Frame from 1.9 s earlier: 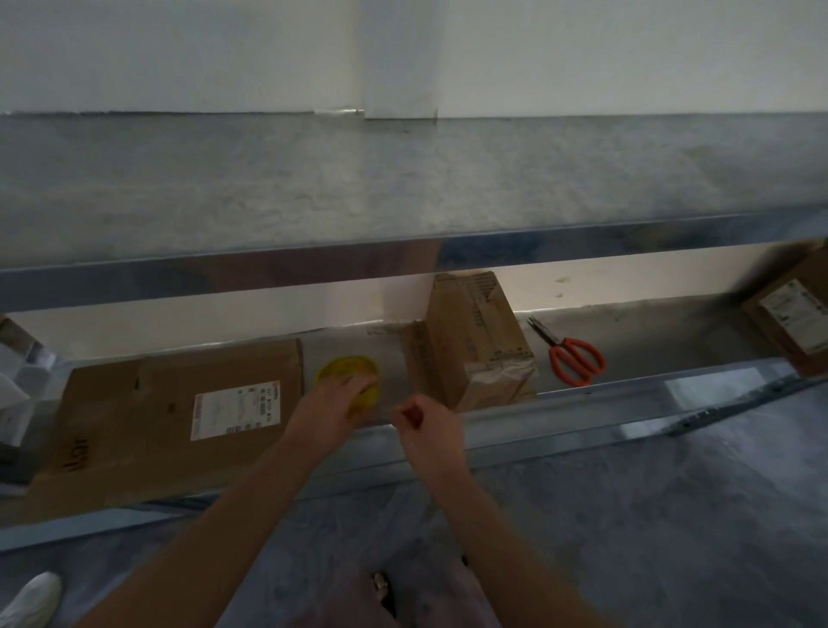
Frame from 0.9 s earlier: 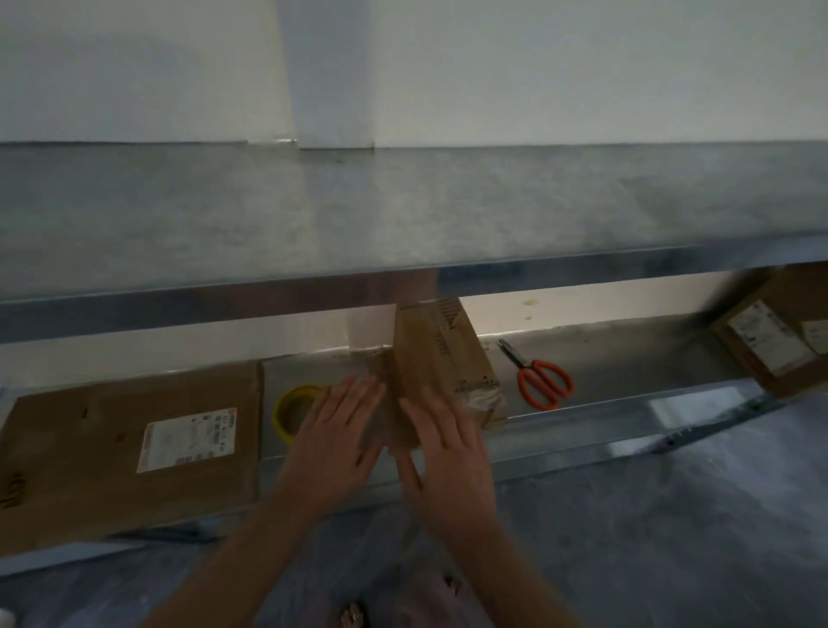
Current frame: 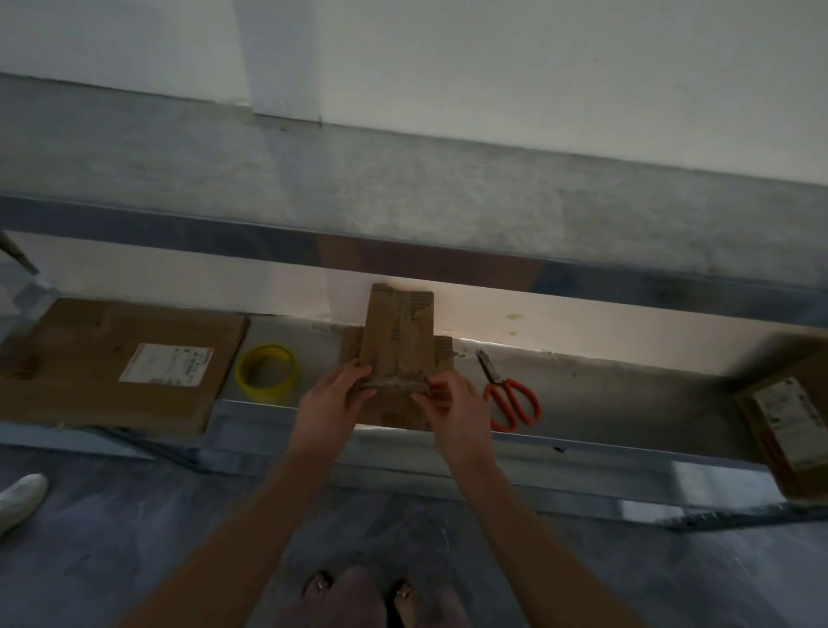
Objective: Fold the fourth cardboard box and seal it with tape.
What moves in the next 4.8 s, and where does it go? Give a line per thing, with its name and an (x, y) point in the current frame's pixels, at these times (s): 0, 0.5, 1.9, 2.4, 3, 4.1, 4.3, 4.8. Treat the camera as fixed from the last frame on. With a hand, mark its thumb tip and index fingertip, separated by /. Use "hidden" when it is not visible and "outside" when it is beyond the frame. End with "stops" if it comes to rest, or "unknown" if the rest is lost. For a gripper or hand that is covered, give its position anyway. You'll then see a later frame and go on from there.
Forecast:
yellow tape roll: (268, 373) (268, 373) (268, 373) (268, 373) (268, 373) (261, 374) (250, 395) (316, 394)
small brown cardboard box: (397, 355) (399, 353) (434, 396) (397, 378) (408, 358) stops
left hand: (371, 392)/(367, 369) (373, 395)/(371, 348) (386, 426)/(367, 350) (364, 441)/(351, 376) (373, 409)/(363, 340) (241, 388)/(265, 372) (233, 397)/(254, 376) (334, 417)/(327, 384)
right hand: (412, 394)/(426, 385) (419, 393)/(413, 373) (455, 402)/(513, 399) (380, 434)/(427, 381) (401, 409)/(419, 363) (287, 394)/(291, 398) (292, 398)/(298, 388) (393, 404)/(388, 405)

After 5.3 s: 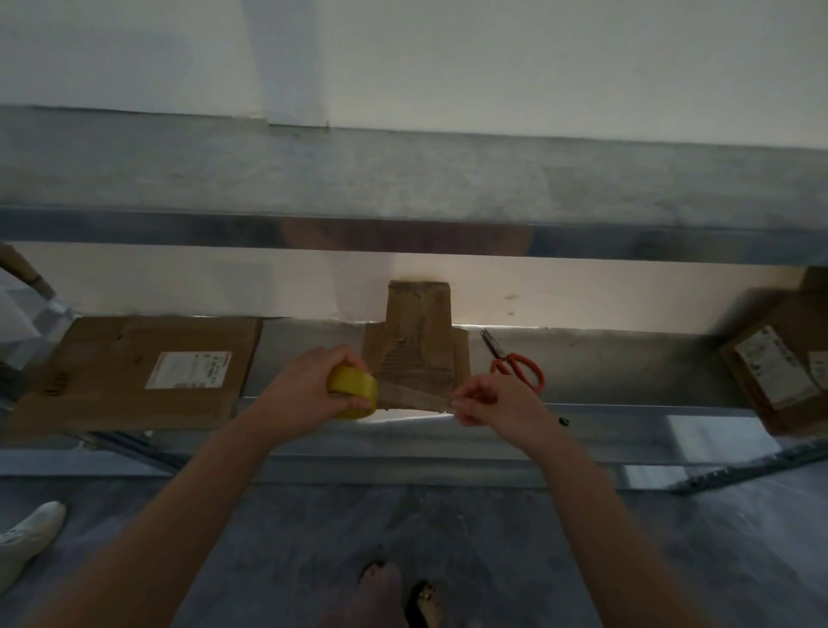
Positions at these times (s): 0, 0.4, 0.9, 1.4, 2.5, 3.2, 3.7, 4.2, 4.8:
yellow tape roll: (352, 390) (343, 376) (339, 374) (357, 375) (331, 369) (336, 373) (334, 388) (304, 390) (292, 379)
red-handled scissors: (510, 365) (510, 365) (510, 365) (510, 365) (510, 365) (509, 362) (505, 371) (458, 456) (359, 454)
left hand: (370, 407)/(365, 376) (359, 377)/(360, 348) (362, 372)/(362, 352) (380, 376)/(384, 352) (346, 383)/(353, 359) (351, 372)/(354, 356) (357, 381)/(355, 365) (338, 379)/(346, 368) (331, 369)/(335, 364)
right hand: (453, 407)/(451, 398) (461, 368)/(468, 369) (456, 375)/(460, 370) (453, 374)/(465, 363) (430, 364)/(437, 335) (507, 394)/(516, 364) (511, 374)/(528, 380) (447, 461)/(466, 455) (348, 433)/(352, 444)

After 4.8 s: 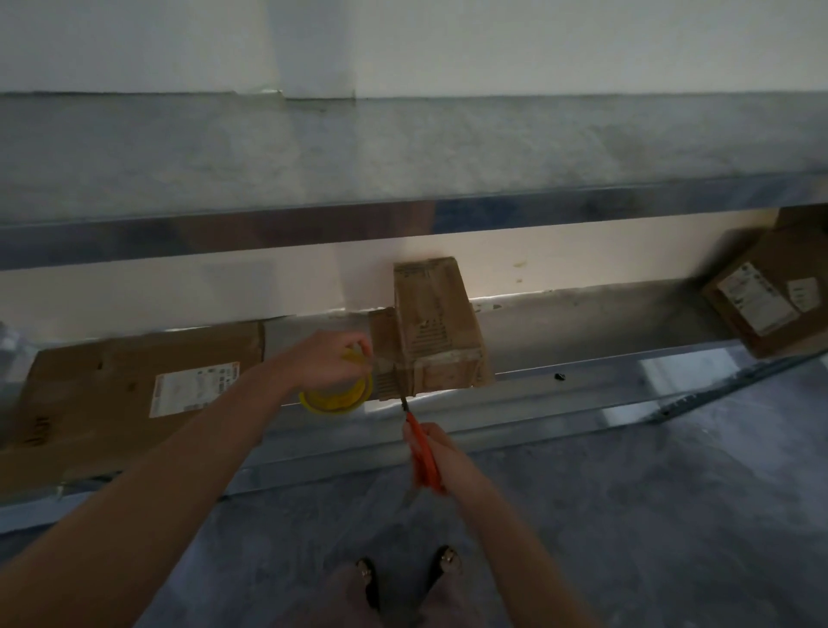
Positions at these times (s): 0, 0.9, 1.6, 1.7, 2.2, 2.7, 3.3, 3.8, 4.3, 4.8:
yellow tape roll: (336, 383) (345, 383) (330, 376) (335, 378) (337, 379) (340, 370) (370, 387) (360, 384) (313, 389) (301, 354)
red-handled scissors: (419, 447) (412, 423) (432, 409) (433, 411) (432, 407) (461, 408) (531, 348) (534, 333) stops
left hand: (371, 366)/(374, 359) (375, 372)/(380, 362) (354, 360)/(360, 354) (360, 364)/(366, 356) (363, 366)/(367, 358) (368, 358)/(369, 349) (391, 370)/(390, 358) (384, 374)/(381, 358) (334, 401)/(335, 382) (314, 384)/(320, 350)
right hand: (402, 428)/(405, 437) (402, 417)/(404, 424) (419, 399)/(433, 415) (417, 401)/(435, 409) (417, 402)/(438, 392) (450, 412)/(467, 387) (534, 355)/(558, 340) (526, 360)/(530, 348) (347, 392)/(352, 384) (349, 382)/(346, 387)

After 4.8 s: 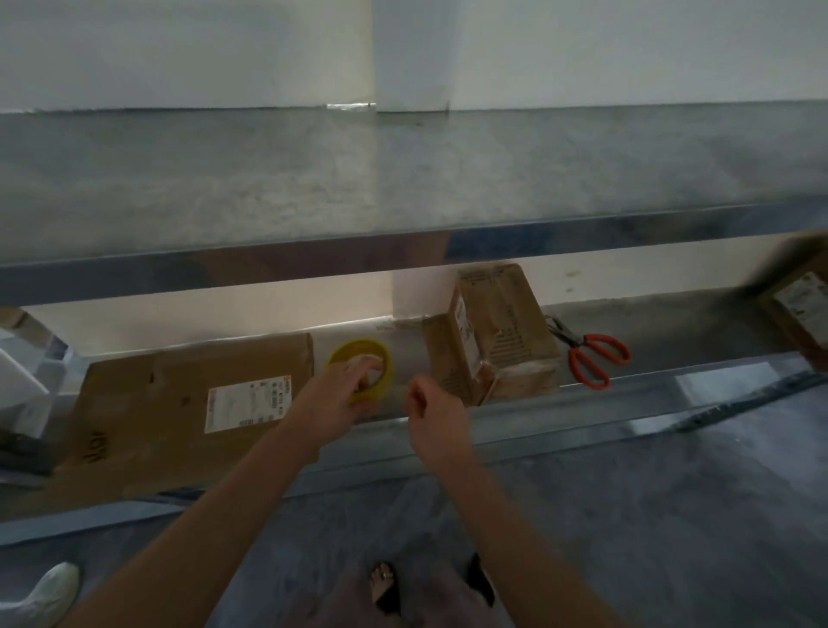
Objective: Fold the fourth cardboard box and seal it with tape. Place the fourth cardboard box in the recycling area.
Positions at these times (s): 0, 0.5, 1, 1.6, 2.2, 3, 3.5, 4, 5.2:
yellow tape roll: (361, 369) (344, 370) stops
small brown cardboard box: (498, 334) (498, 334) (498, 334) (498, 334) (505, 329) (515, 328) (514, 330) (520, 337) (543, 352)
left hand: (376, 400)/(380, 364) (367, 408)/(373, 368) (442, 409)/(432, 366) (500, 390)/(472, 359) (501, 368)/(492, 345) (503, 373)/(499, 331) (505, 351)/(493, 328) (518, 403)/(469, 361) (512, 430)/(486, 362)
right hand: (411, 398)/(409, 403) (398, 401)/(404, 410) (465, 416)/(467, 391) (542, 378)/(549, 336) (532, 369)/(532, 338) (545, 364)/(543, 330) (547, 357)/(540, 365) (558, 353)/(523, 368) (504, 402)/(572, 353)

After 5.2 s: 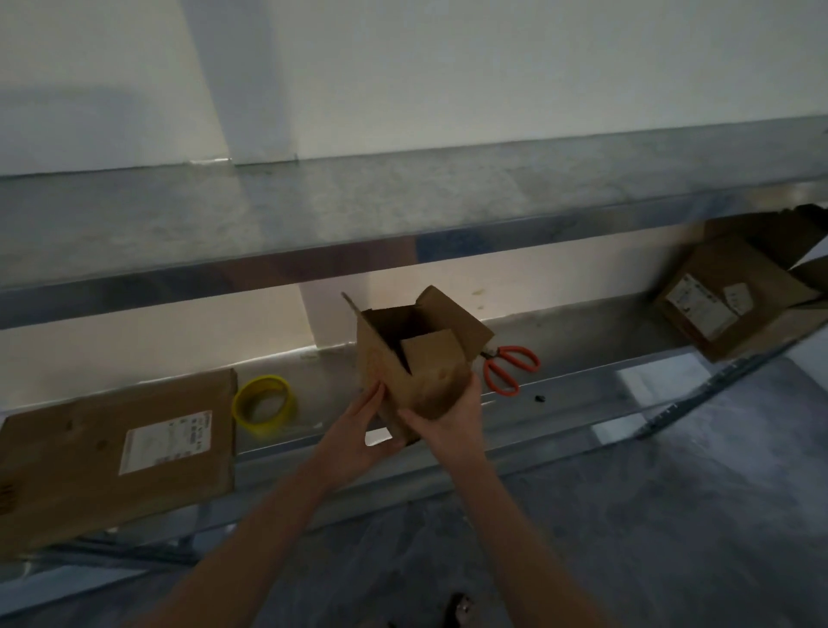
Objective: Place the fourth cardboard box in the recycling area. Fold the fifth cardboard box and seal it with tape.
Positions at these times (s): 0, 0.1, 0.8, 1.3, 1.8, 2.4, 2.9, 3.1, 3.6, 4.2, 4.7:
small brown cardboard box: (418, 360) (424, 352) (700, 345) (692, 313) (672, 302) stops
larger cardboard box with white shipping label: (114, 456) (114, 456) (114, 456) (114, 456) (114, 456) (114, 456) (114, 456) (114, 456) (124, 452) (130, 458) (123, 457)
left hand: (405, 437)/(383, 377) (396, 427)/(385, 373) (629, 382)/(622, 342) (720, 358)/(695, 340) (694, 348)/(668, 333) (564, 422)/(540, 381) (201, 530)/(164, 478) (82, 539)/(43, 498) (20, 509)/outside (47, 490)/outside (20, 504)/outside
right hand: (393, 411)/(461, 361) (403, 411)/(475, 356) (696, 398)/(771, 353) (702, 359)/(740, 333) (707, 345)/(720, 342) (611, 404)/(605, 368) (263, 508)/(261, 453) (176, 494)/(178, 447) (186, 469)/(210, 427) (195, 463)/(239, 417) (208, 455)/(233, 397)

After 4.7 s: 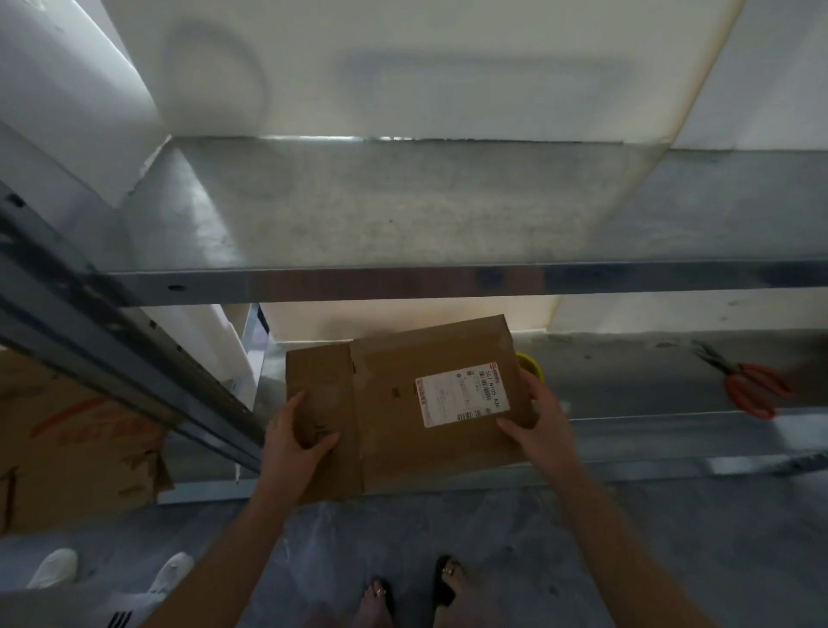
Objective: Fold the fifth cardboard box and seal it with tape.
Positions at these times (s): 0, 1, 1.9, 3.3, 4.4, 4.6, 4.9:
larger cardboard box with white shipping label: (408, 408) (686, 390) (706, 368) (747, 383) (740, 376) (756, 376) (756, 376)
left hand: (338, 434)/(304, 390) (659, 417)/(613, 355) (706, 393)/(667, 339) (728, 394)/(700, 335) (752, 361)/(699, 322) (717, 382)/(672, 340) (606, 419)/(566, 389)
right hand: (497, 424)/(518, 372) (792, 414)/(799, 378) (787, 400)/(811, 368) outside (820, 363)/(800, 332) (772, 384)/(747, 351) (636, 436)/(617, 400)

